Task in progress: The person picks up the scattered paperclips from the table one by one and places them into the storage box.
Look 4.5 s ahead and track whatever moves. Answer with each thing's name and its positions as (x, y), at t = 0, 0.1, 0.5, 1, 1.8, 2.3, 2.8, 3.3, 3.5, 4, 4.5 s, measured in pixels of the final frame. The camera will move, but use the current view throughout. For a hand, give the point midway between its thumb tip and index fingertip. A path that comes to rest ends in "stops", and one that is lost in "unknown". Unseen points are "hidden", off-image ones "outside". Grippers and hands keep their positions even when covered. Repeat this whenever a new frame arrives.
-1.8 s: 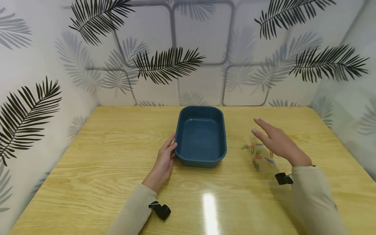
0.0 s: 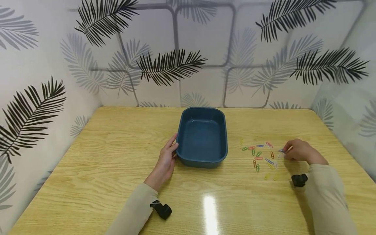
white paperclip: hidden hidden (284, 154) (263, 137) (226, 128) (219, 130) (217, 130) (205, 145) stops

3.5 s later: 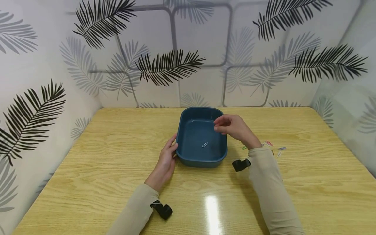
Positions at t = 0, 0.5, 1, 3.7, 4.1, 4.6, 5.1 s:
blue paperclip: (282, 149) (282, 149) hidden (274, 140) (251, 130) (227, 130) (217, 134)
right hand: (214, 126) (216, 125) (231, 125) (266, 137) (244, 127) (225, 127) (215, 132)

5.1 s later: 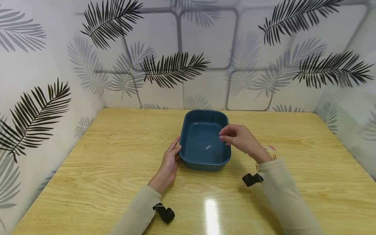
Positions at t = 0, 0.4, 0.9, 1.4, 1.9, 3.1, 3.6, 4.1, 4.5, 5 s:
blue paperclip: (221, 137) (219, 139) (219, 139) (220, 135) (210, 152) stops
right hand: (219, 135) (217, 136) (217, 137) (219, 132) (220, 133) (262, 139) (264, 145) (265, 147) stops

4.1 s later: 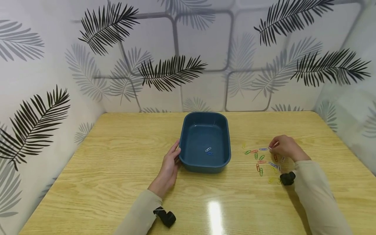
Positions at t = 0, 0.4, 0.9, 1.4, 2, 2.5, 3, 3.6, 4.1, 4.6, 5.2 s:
pink paperclip: (271, 148) (270, 149) (268, 151) (267, 147) (256, 142) (245, 142) (238, 145) (229, 148) (224, 147) (224, 146) (201, 158)
right hand: (264, 147) (263, 147) (263, 148) (261, 144) (251, 141) (242, 139) (235, 141) (227, 145) (222, 144) stops

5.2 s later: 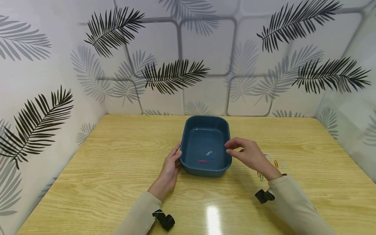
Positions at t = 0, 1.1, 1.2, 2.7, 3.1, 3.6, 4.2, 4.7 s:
white paperclip: (283, 164) (283, 164) (283, 164) hidden (279, 163) (277, 158) (273, 147) (263, 143)
right hand: (225, 146) (256, 135) (258, 135) unknown

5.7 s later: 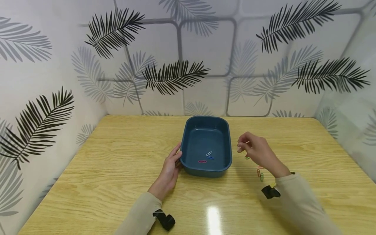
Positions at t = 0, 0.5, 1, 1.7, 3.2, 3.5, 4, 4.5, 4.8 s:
white paperclip: (239, 148) (229, 152) (224, 154) (221, 169) stops
right hand: (236, 142) (227, 147) (224, 148) (231, 144) (269, 152) (269, 156) (267, 158) stops

